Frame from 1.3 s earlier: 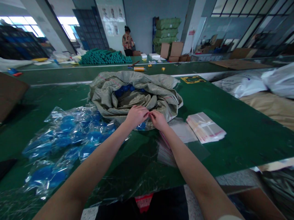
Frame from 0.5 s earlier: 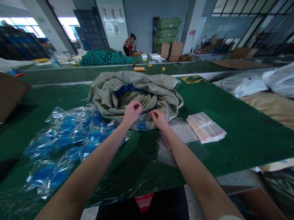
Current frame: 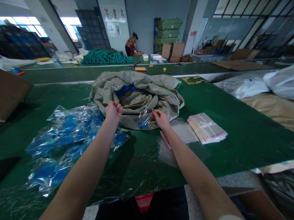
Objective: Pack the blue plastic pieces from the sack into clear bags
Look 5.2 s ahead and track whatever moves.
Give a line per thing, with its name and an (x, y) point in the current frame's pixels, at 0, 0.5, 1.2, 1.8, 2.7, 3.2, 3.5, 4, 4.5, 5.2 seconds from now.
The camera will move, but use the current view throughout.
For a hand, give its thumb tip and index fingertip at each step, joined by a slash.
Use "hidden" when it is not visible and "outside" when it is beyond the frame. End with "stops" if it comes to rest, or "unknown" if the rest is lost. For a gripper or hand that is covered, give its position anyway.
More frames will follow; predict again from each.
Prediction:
left hand: (119, 101)/(115, 104) (138, 107)/(133, 112) (142, 113)/(132, 114) (140, 114)/(130, 115) (138, 117)/(128, 116) (137, 117)/(127, 117) (137, 118)/(127, 117) (137, 118)/(127, 118) (141, 122)/(132, 119) (140, 123)/(134, 121)
right hand: (153, 112)/(152, 113) (153, 112)/(152, 114) (152, 113)/(152, 111) (150, 116)/(151, 117) (151, 117)/(150, 117) (152, 118)/(150, 118) (152, 118)/(150, 119) stops

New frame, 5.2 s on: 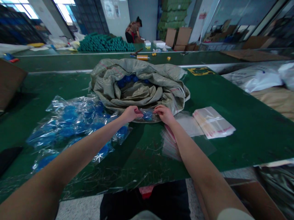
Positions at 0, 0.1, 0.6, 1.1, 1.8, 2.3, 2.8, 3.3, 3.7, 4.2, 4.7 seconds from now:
clear bag containing a blue piece: (147, 115) (147, 115) (146, 113) (146, 111) stops
left hand: (144, 116)/(137, 114) (144, 116)/(137, 114) (142, 113)/(132, 111) (141, 112)/(132, 111) (143, 110)/(133, 110) (142, 110)/(132, 110) (142, 110)/(132, 109) (143, 110)/(132, 110) (143, 110)/(132, 111) (143, 113)/(131, 114) (141, 113)/(130, 114)
right hand: (157, 112)/(153, 114) (158, 112)/(154, 114) (153, 112)/(155, 108) (151, 114)/(154, 110) (154, 109)/(153, 110) (152, 111)/(155, 109) (154, 108)/(154, 108) (154, 108)/(155, 107) (153, 110)/(153, 110) stops

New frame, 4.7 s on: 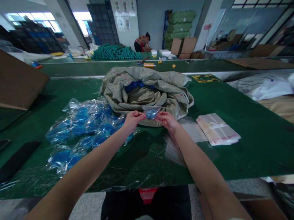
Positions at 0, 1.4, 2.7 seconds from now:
clear bag containing a blue piece: (151, 113) (129, 135) (129, 135)
gray-green woven sack: (147, 96) (147, 96) (147, 105)
left hand: (147, 116)/(136, 117) (160, 137)/(161, 139) (136, 79)/(132, 80)
right hand: (156, 115)/(159, 115) (163, 94)/(164, 94) unknown

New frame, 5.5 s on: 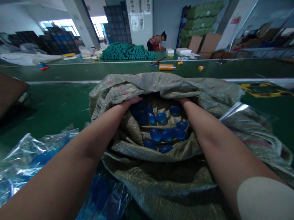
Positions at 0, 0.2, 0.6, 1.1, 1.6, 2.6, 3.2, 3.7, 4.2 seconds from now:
blue oval plastic piece: hidden hidden hidden hidden (188, 171) (182, 146) outside outside outside
clear plastic bag: (241, 119) (241, 119) (241, 119) (241, 119) (241, 149) (240, 208) outside (192, 199) (206, 193)
left hand: (143, 98)/(144, 92) (144, 94)/(147, 95) (150, 109)/(149, 110) (160, 151)/(156, 143) (197, 185)/(198, 179) (190, 157)/(186, 155) unknown

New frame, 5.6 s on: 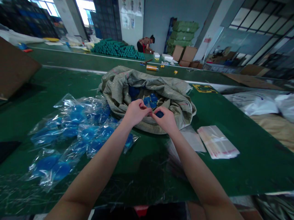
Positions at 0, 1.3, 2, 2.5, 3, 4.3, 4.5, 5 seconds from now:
blue oval plastic piece: (159, 114) (171, 109) (167, 112) (167, 113) (170, 114) (162, 116) (160, 114) (160, 107)
clear plastic bag: (151, 105) (155, 105) (154, 102) (155, 103) (155, 100) (153, 108) stops
left hand: (150, 110)/(141, 108) (153, 113)/(145, 111) (152, 109)/(149, 111) (151, 108)/(150, 111) (151, 105)/(149, 111) (148, 113)/(144, 112) stops
right hand: (153, 113)/(155, 114) (161, 106)/(164, 107) (161, 109)/(161, 111) (162, 109)/(161, 111) (165, 108)/(163, 111) (156, 116)/(157, 116) (156, 117)/(157, 110) (156, 110)/(159, 101)

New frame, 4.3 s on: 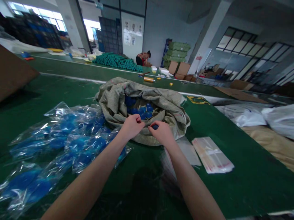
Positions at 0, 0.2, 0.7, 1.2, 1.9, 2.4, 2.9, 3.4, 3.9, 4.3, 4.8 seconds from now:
blue oval plastic piece: (155, 126) (153, 125) (153, 118) (152, 117) (153, 124) (149, 121) (149, 124) (146, 129) (144, 130) (147, 131) (148, 129)
clear plastic bag: (147, 119) (146, 120) (145, 118) (145, 118) (145, 119) (145, 122) (146, 125) (145, 127) (144, 129) (146, 129) (148, 127)
left hand: (141, 124)/(137, 123) (141, 123)/(137, 124) (143, 122)/(137, 123) (141, 122)/(136, 122) (141, 123)/(137, 122) (142, 122)/(137, 122) (141, 122)/(137, 122) (144, 122)/(140, 123) (145, 123)/(140, 123) (144, 123)/(139, 123) (146, 124)/(141, 128)
right hand: (150, 126)/(150, 127) (150, 127)/(151, 120) (149, 121)/(152, 112) (154, 120)/(156, 113) (155, 122)/(149, 119) (151, 120)/(152, 117) (146, 129)/(148, 121) (145, 129)/(144, 123) (147, 125)/(147, 122) (150, 123)/(150, 125) (153, 121)/(154, 123)

